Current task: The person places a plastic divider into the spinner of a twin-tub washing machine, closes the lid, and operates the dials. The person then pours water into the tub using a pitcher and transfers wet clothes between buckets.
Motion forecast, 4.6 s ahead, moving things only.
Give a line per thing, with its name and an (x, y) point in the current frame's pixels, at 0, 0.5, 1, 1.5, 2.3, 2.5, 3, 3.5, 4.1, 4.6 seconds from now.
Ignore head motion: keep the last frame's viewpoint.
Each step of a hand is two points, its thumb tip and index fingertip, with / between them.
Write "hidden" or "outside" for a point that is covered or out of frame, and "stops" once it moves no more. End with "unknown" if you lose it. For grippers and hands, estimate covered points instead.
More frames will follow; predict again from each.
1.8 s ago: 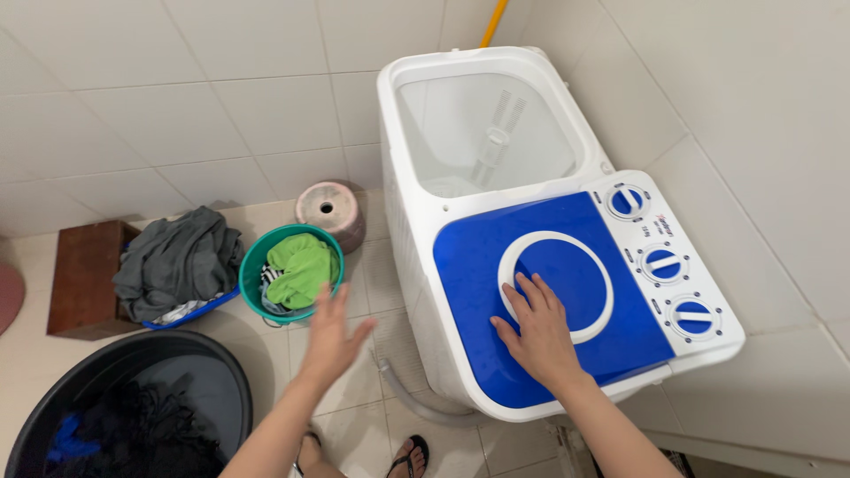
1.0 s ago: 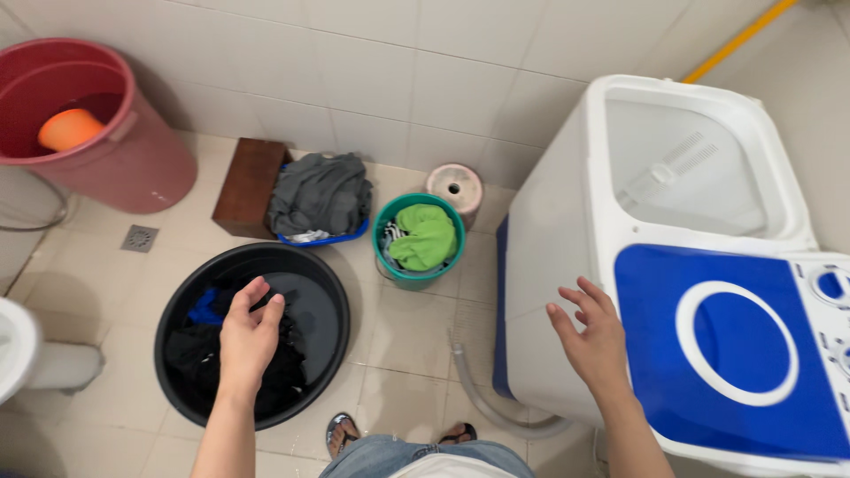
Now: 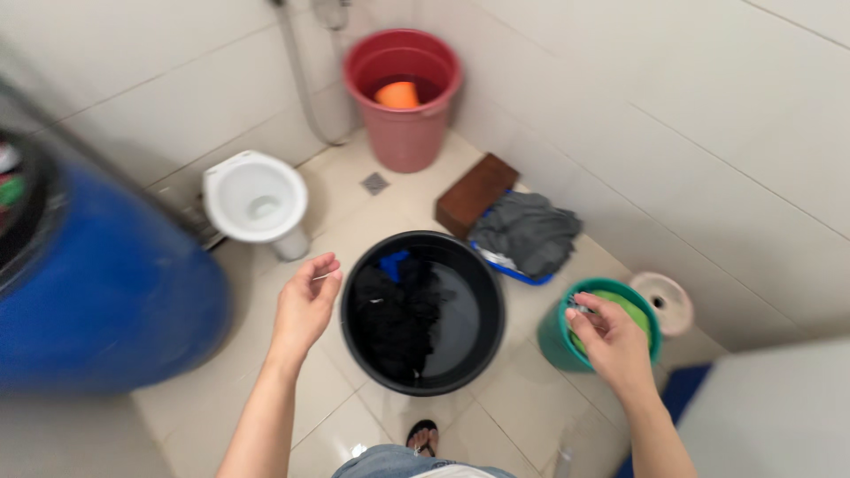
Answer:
left hand: (337, 272)/(332, 254) (223, 302)/(218, 284) (362, 258)/(359, 238) (437, 254)/(438, 239) (449, 249)/(450, 233) (491, 260)/(493, 245) (537, 294)/(536, 276) (560, 334)/(553, 316) (563, 350)/(555, 330) (507, 347)/(498, 324)
right hand: (571, 313)/(575, 298) (436, 270)/(439, 252) (549, 310)/(556, 294) (620, 346)/(632, 335) (667, 367)/(679, 358) (714, 408)/(727, 398) outside outside (809, 450)/(806, 433) (731, 406)/(730, 388)

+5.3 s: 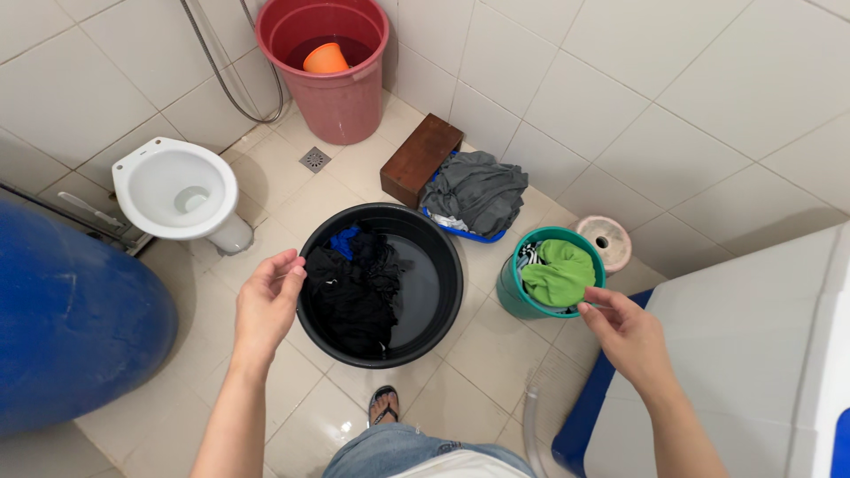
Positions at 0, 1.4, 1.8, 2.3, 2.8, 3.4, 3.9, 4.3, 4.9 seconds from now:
left hand: (299, 269)/(294, 251) (493, 257)/(494, 247) (645, 295)/(649, 265) (789, 358)/(817, 324) (827, 346)/outside (828, 346)/(840, 343) (839, 343)/(848, 340) (800, 306)/(791, 292) (556, 258)/(542, 243)
right hand: (584, 309)/(588, 292) (720, 371)/(726, 362) (832, 452)/(837, 443) outside outside outside outside outside (728, 306)/(729, 289)

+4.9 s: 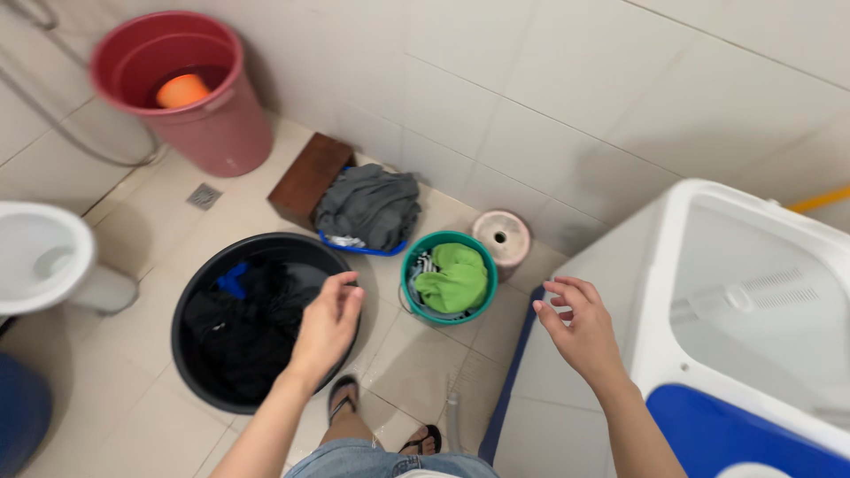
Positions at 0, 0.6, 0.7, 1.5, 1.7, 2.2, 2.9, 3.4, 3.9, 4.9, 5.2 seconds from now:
orange plastic water dipper: (182, 92) (182, 92) (182, 92) (182, 92) (182, 92) (182, 92) (182, 92) (182, 92) (182, 92) (213, 57) (213, 48)
left hand: (359, 292)/(353, 275) (141, 335)/(147, 319) (101, 346)/(107, 331) (16, 366)/(27, 350) outside outside outside outside (46, 59)/(57, 54) (182, 81)/(180, 80) (177, 46)/(200, 69)
right hand: (538, 303)/(544, 285) (397, 295)/(404, 274) (368, 299)/(378, 278) (287, 309)/(302, 290) (281, 304)/(295, 288) (212, 274)/(229, 259) (116, 190)/(140, 183) (133, 94)/(158, 93) (152, 61)/(174, 57) (199, 41)/(215, 38) (185, 64)/(192, 78)

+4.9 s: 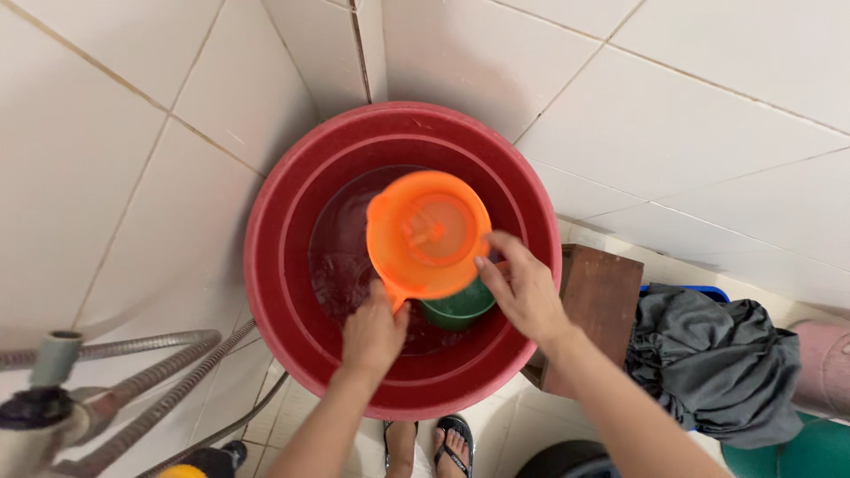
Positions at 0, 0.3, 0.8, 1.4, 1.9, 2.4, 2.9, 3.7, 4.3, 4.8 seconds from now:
orange plastic water dipper: (426, 239) (445, 238) (380, 232) (333, 289) (581, 419) outside outside outside outside outside
left hand: (404, 308)/(383, 296) (410, 269)/(425, 276) (354, 305)/(353, 296) (314, 384)/(309, 342) outside/(702, 458) outside outside outside outside outside
right hand: (483, 267)/(492, 241) (429, 294)/(421, 298) (404, 292)/(403, 252) (407, 348)/(384, 343) outside outside outside unknown

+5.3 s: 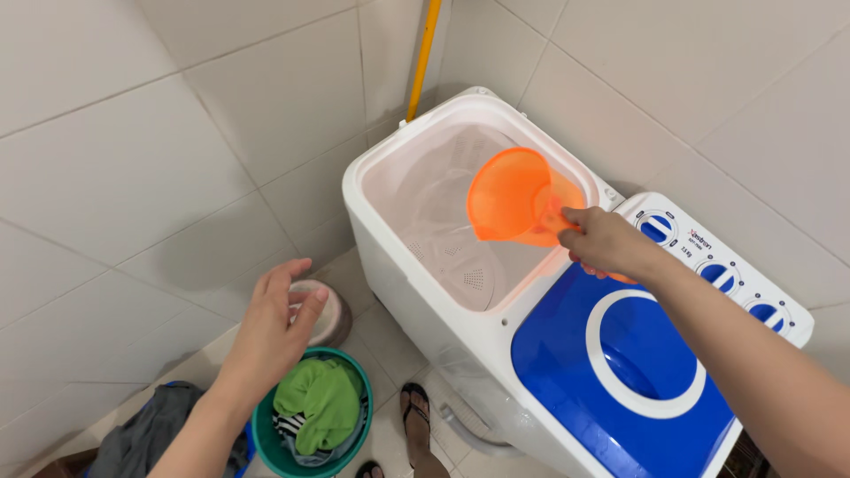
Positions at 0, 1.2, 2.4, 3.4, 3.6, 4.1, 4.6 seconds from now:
orange plastic water dipper: (526, 200) (494, 198) (509, 156) (328, 187) (130, 312) outside outside
left hand: (321, 291)/(306, 263) (373, 231)/(356, 207) (353, 242)/(338, 218) outside outside outside outside
right hand: (564, 234)/(564, 210) (554, 214)/(541, 221) (561, 232)/(578, 216) (396, 288)/(393, 285) (218, 409)/(229, 397) outside outside

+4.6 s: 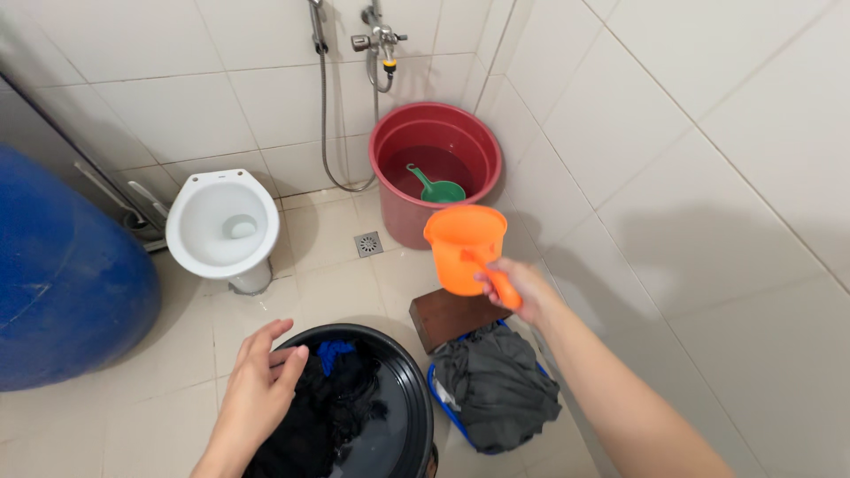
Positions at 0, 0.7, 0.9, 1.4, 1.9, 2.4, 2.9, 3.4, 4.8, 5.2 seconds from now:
orange plastic water dipper: (466, 251) (471, 161) (471, 161) hidden hidden hidden hidden hidden hidden hidden
dark gray garment: (494, 386) (494, 386) (494, 386) (494, 386) (527, 339) (531, 392) outside outside (539, 474) outside
left hand: (304, 346)/(288, 320) (442, 376)/(429, 344) (505, 400)/(488, 363) (539, 325)/(511, 306) (567, 295)/(541, 285) (597, 351)/(586, 358) outside (602, 442)/(584, 430) (644, 405)/(630, 406) outside
right hand: (492, 264)/(483, 270) (591, 322)/(585, 327) (641, 395)/(634, 401) (613, 391)/(618, 414) (594, 322)/(581, 337) (627, 393)/(606, 391) outside outside (632, 452)/(639, 457) outside

